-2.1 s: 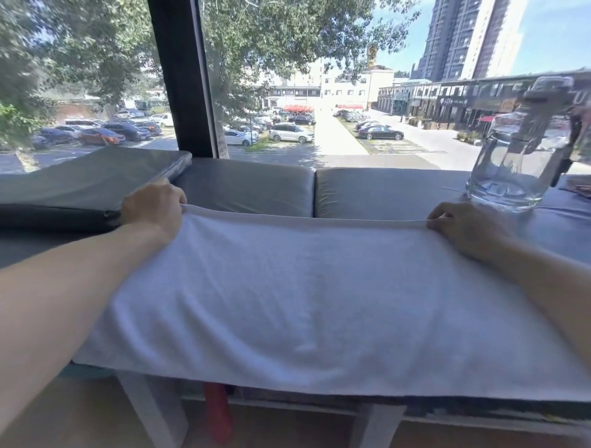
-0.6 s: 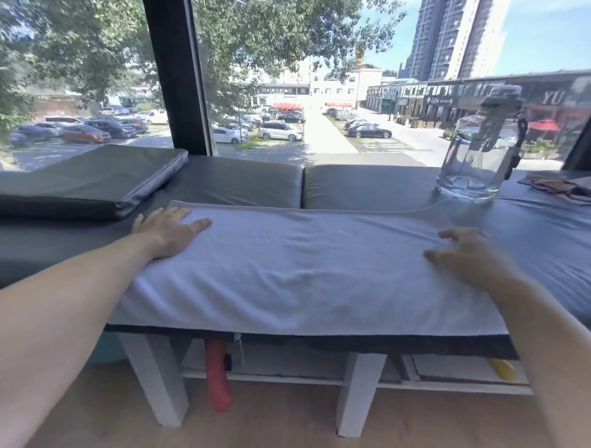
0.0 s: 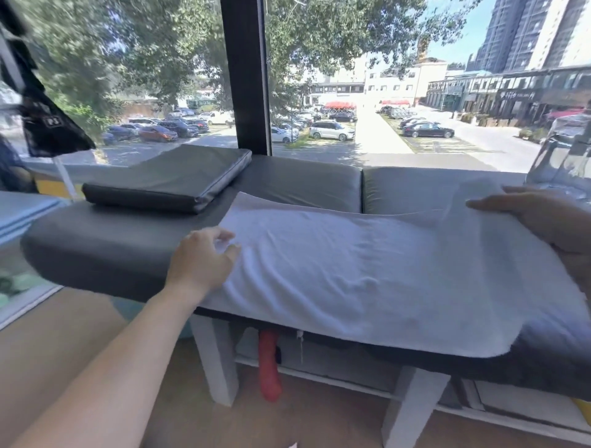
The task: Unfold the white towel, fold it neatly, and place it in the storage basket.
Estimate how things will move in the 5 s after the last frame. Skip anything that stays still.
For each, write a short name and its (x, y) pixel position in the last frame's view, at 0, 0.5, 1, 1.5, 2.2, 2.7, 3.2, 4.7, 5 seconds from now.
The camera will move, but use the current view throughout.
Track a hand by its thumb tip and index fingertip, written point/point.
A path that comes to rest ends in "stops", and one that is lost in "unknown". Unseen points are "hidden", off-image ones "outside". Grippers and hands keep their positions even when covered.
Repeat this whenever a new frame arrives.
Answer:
white towel: (369, 272) (285, 283) (300, 281) (287, 262) (272, 272) (272, 271) (287, 256) (281, 254) (284, 250)
left hand: (239, 242)/(235, 236) (197, 226)/(209, 263) (240, 270)/(224, 273) (228, 279)/(228, 283) (187, 264)/(187, 295) (192, 264)/(175, 299) (198, 270)/(174, 291) (213, 200)/(205, 204) (219, 206)/(208, 171)
right hand: (463, 209)/(452, 213) (224, 220)/(225, 232) (273, 229)/(283, 220) (246, 144)/(252, 149) (248, 194)/(253, 200) (243, 199)/(259, 205) (271, 186)/(261, 180) (346, 179)/(348, 179) (323, 203)/(328, 182)

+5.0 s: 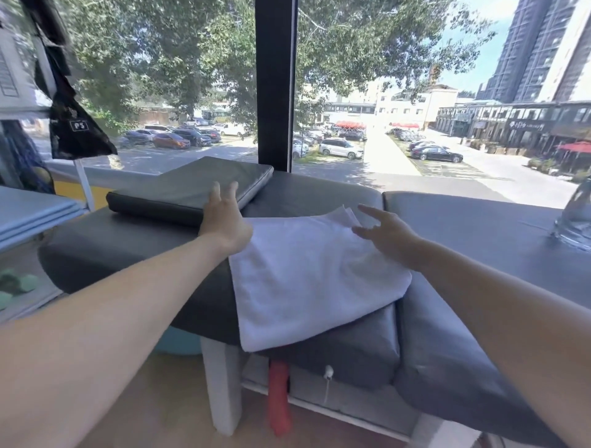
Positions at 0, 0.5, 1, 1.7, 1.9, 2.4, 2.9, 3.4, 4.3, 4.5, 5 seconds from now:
white towel: (309, 275) (313, 275) (339, 308) (339, 309) (338, 310) (337, 312) (340, 307) (338, 310) (341, 306) (345, 305) (349, 309)
left hand: (246, 224)/(237, 188) (269, 315)/(244, 335) (255, 343)/(244, 351) (270, 227)/(258, 215) (268, 224)/(262, 218) (273, 238)/(263, 233) (277, 228)/(273, 235) (279, 237)/(267, 236) (308, 249)/(284, 232) (303, 238)/(297, 220) (368, 340)/(353, 291)
right hand: (352, 228)/(357, 206) (384, 247)/(403, 267) (429, 337)/(476, 344) (379, 239)/(391, 251) (386, 230)/(388, 235) (389, 251)/(389, 253) (394, 239)/(395, 237) (389, 236)/(395, 236) (394, 263)/(394, 251) (412, 261)/(412, 255) (404, 378)/(404, 285)

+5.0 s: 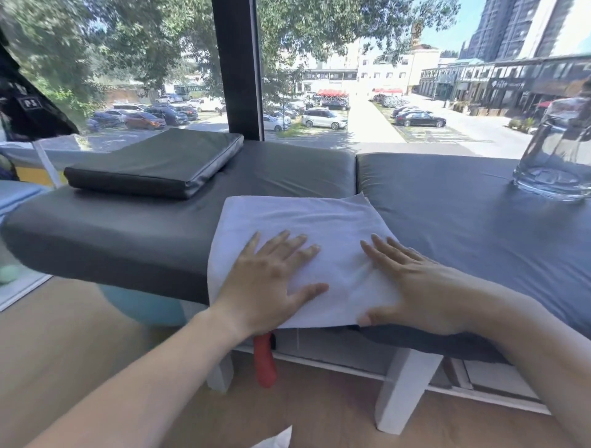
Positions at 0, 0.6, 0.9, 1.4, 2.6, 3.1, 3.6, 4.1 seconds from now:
white towel: (309, 259) (309, 254) (307, 252) (327, 258) (323, 235) (319, 233) (333, 236) (329, 237)
left hand: (325, 283)/(315, 244) (322, 317)/(344, 268) (290, 314)/(327, 275) (225, 257)/(227, 269) (251, 214)/(224, 170) (302, 222)/(302, 205) (300, 211)/(293, 172) (328, 249)/(320, 216)
right hand: (357, 312)/(361, 233) (418, 305)/(407, 299) (419, 279)/(384, 269) (423, 245)/(409, 257) (390, 215)/(397, 214) (311, 229)/(309, 210) (373, 221)/(393, 197) (382, 229)/(421, 243)

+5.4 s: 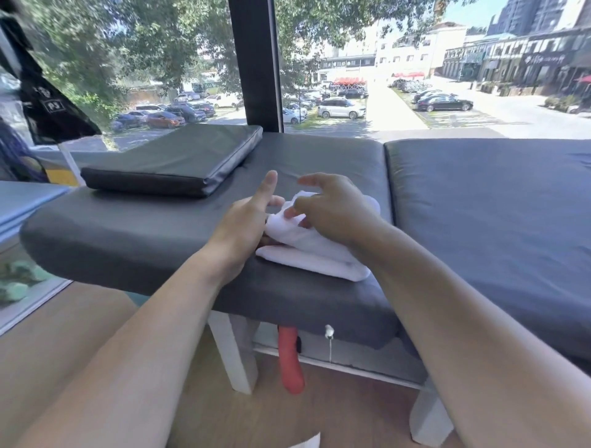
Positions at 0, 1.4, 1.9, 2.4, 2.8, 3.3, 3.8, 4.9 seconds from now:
white towel: (319, 238) (324, 236) (333, 235) (317, 278) (317, 249) (316, 245) (308, 259) (107, 432)
left hand: (279, 171)/(290, 206) (325, 225)/(320, 203) (364, 282)/(333, 210) (287, 293)/(297, 259) (295, 245)/(280, 257) (296, 225)/(255, 264) (290, 271)/(273, 217) (100, 395)/(104, 396)
right hand: (292, 202)/(295, 178) (330, 227)/(331, 206) (372, 245)/(340, 226) (360, 339)/(325, 278) (345, 239)/(336, 241) (335, 234)/(351, 251) (319, 271)/(306, 231) (116, 439)/(139, 416)

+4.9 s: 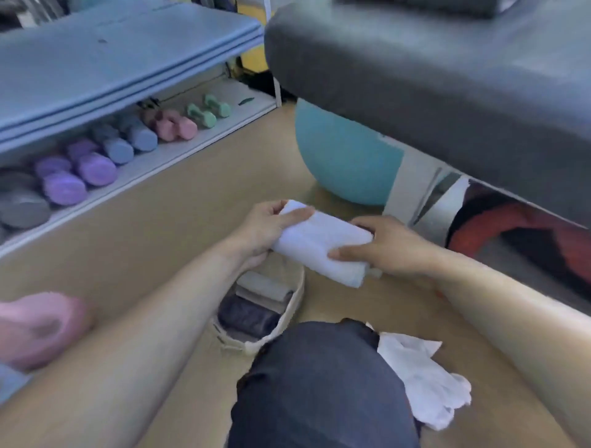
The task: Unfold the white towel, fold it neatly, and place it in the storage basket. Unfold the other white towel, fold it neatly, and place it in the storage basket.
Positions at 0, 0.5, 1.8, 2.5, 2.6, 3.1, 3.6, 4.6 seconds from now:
white towel: (321, 243) (280, 266) (262, 261) (269, 258) (271, 259) (267, 261) (273, 266) hidden
white towel: (423, 379) (423, 379) (423, 379) (423, 379) (423, 379) (423, 379) (423, 379) (461, 395)
left hand: (310, 213)/(309, 215) (262, 238)/(265, 249) (268, 311)/(261, 292) (263, 297)/(259, 296) (264, 299)/(259, 297) (267, 299)/(260, 294) (296, 299)/(294, 293) (462, 345)/(471, 312)
right hand: (328, 252)/(341, 244) (295, 270)/(295, 255) (278, 268)/(275, 254) (265, 285)/(260, 261) (267, 283)/(260, 260) (266, 283)/(263, 263) (352, 299)/(340, 289) (460, 313)/(495, 347)

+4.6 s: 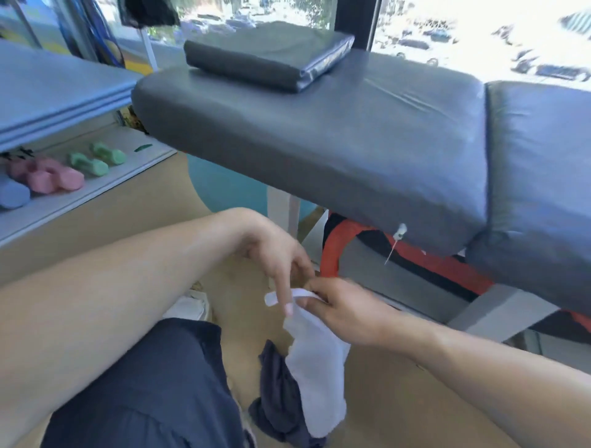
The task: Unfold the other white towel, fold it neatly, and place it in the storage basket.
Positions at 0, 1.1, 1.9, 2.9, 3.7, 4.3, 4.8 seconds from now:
white towel: (316, 360) (482, 227) (474, 205) (480, 190) (492, 187) (461, 182) (485, 192)
left hand: (295, 316)/(312, 294) (316, 82)/(308, 95) (355, 84)/(360, 87) (368, 107)/(347, 95) (397, 81)/(380, 66) outside outside
right hand: (298, 295)/(317, 312) outside outside outside outside outside outside

